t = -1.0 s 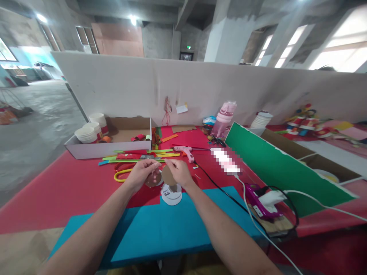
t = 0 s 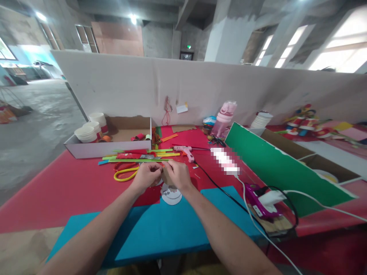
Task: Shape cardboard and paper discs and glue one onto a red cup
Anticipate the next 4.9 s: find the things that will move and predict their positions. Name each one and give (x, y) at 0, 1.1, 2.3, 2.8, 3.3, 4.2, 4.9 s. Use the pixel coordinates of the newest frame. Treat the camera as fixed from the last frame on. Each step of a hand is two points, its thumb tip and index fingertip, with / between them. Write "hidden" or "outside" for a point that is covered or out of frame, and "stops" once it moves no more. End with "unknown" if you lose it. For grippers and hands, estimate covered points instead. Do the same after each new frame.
white and brown cardboard disc: (168, 176) (169, 176) (168, 178) (166, 178) (170, 172) (171, 176) (166, 165)
left hand: (162, 171)/(161, 173) (163, 170)/(162, 173) (165, 169)/(161, 174) (165, 170)/(164, 172) (165, 168)/(165, 170) (163, 174)/(163, 175) (158, 161)/(157, 167)
right hand: (164, 162)/(168, 171) (165, 160)/(170, 171) (163, 163)/(167, 174) (164, 162)/(168, 172) (170, 156)/(175, 167) (166, 160)/(172, 171) (167, 161)/(167, 158)

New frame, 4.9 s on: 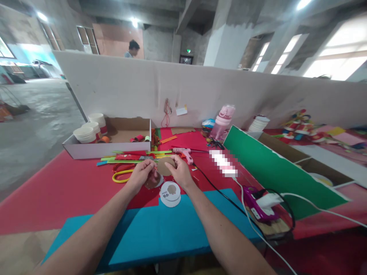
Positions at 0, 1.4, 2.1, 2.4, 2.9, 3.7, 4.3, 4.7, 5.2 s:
white and brown cardboard disc: (166, 167) (160, 165) (155, 168) (156, 168) (156, 167) (154, 165) (158, 166) (153, 164) (160, 166)
left hand: (158, 162)/(156, 168) (159, 163)/(156, 166) (162, 165)/(160, 166) (161, 164)/(161, 166) (161, 163)/(160, 164) (157, 159)/(159, 165) (161, 162)/(165, 167) (155, 158)/(158, 163) (166, 167)/(164, 167)
right hand: (166, 163)/(166, 160) (162, 164)/(162, 167) (165, 166)/(166, 176) (168, 163)/(167, 174) (165, 166)/(165, 170) (164, 166)/(164, 169) (168, 165)/(169, 172) (174, 160)/(171, 166) (176, 159)/(172, 166)

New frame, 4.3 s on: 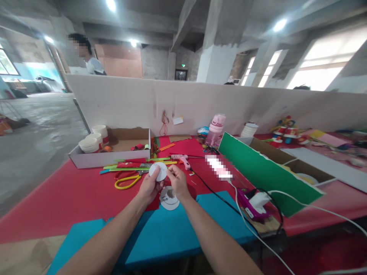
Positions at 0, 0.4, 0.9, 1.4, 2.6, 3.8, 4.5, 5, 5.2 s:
white and brown cardboard disc: (158, 171) (153, 169) (160, 171) (165, 172) (165, 174) (163, 172) (161, 170) (165, 173) (165, 169)
left hand: (161, 167)/(164, 173) (155, 164)/(158, 169) (165, 172)/(163, 172) (164, 170)/(165, 170) (165, 173)/(165, 172) (162, 179)/(161, 180) (164, 175)/(162, 172) (162, 176)/(161, 176) (162, 170)/(160, 170)
right hand: (167, 170)/(168, 176) (173, 166)/(170, 171) (174, 164)/(171, 172) (172, 165)/(170, 174) (173, 165)/(170, 173) (166, 173)/(164, 176) (170, 172)/(166, 170) (164, 172)/(165, 168) (167, 169)/(166, 171)

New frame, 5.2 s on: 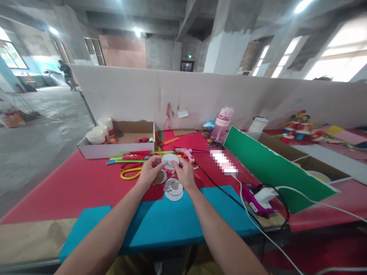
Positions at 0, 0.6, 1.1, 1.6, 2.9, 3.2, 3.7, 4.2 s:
white and brown cardboard disc: (170, 161) (164, 165) (162, 164) (161, 166) (164, 163) (164, 163) (163, 158) (162, 162)
right hand: (171, 161)/(170, 164) (167, 166)/(166, 170) (166, 167)/(165, 167) (165, 169)/(164, 170) (167, 165)/(167, 166) (169, 162)/(167, 164) (166, 163)/(165, 170) (164, 167)/(161, 166)

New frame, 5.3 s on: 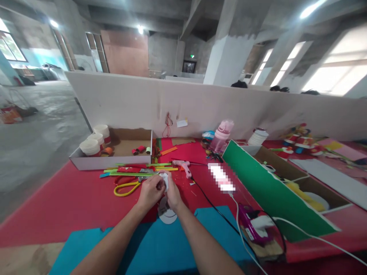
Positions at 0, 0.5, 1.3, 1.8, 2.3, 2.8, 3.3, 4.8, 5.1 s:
left hand: (161, 184)/(162, 187) (157, 180)/(162, 181) (163, 182)/(164, 186) (163, 182)/(169, 178) (166, 185)/(172, 182) (168, 187)/(169, 186) (167, 185)/(170, 184) (164, 184)/(169, 182) (166, 186)/(172, 183)
right hand: (171, 174)/(161, 172) (176, 172)/(165, 169) (170, 177)/(161, 172) (179, 173)/(166, 171) unknown

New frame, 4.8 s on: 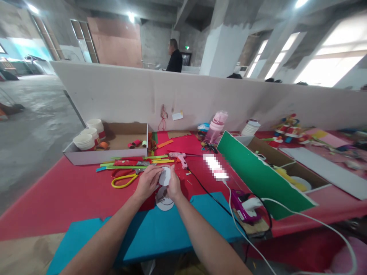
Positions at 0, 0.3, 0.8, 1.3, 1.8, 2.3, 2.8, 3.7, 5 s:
left hand: (161, 174)/(166, 172) (163, 176)/(169, 173) (165, 177)/(166, 182) (163, 178)/(169, 175) (164, 179)/(164, 184) (164, 179)/(170, 175) (161, 178)/(164, 180) (159, 176)/(161, 177) (158, 178)/(160, 182)

